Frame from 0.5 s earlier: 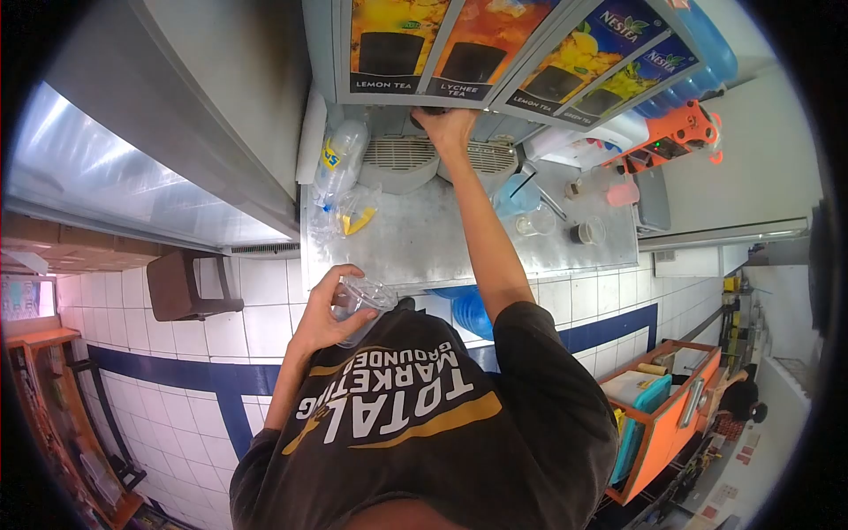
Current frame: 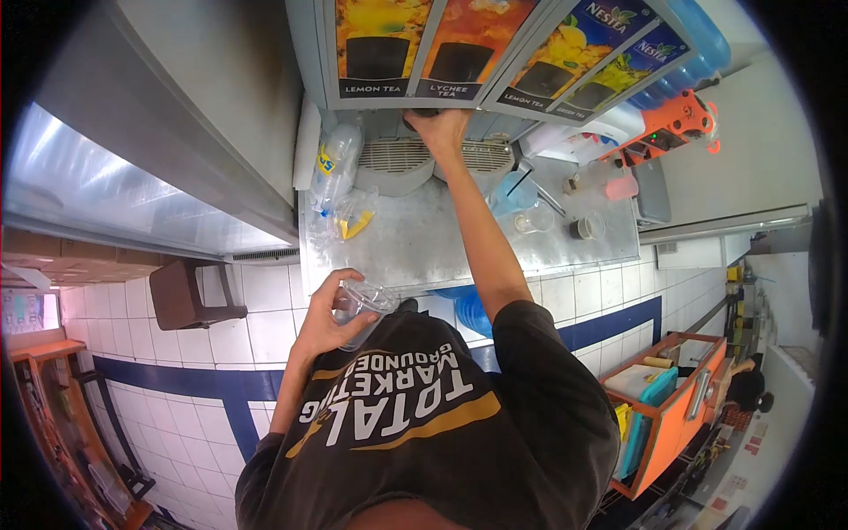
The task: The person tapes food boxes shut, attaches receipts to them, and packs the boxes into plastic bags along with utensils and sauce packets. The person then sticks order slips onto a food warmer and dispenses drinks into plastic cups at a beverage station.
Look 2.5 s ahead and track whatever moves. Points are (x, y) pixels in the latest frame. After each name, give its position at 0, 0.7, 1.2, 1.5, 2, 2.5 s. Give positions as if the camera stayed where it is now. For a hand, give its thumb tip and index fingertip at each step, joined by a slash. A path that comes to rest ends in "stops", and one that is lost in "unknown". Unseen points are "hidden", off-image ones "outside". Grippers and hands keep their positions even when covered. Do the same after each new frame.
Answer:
clear plastic cup of tea: (425, 113) (559, 233) (581, 237) (572, 239) stops
stack of clear plastic cups: (360, 310) (402, 294) (418, 290) (425, 270) (365, 253) (340, 267)
clear plastic cup: hidden hidden hidden hidden (383, 218) (436, 114)
left hand: (369, 317)/(361, 279) (408, 303)/(408, 263) (425, 299)/(425, 259) (426, 288)/(426, 243) (388, 253)/(352, 203) (364, 276)/(336, 234)
right hand: (406, 111)/(434, 89) (546, 231)/(579, 229) (566, 236)/(596, 244) (471, 269)/(489, 234) (392, 208)/(394, 190) (413, 110)/(436, 100)

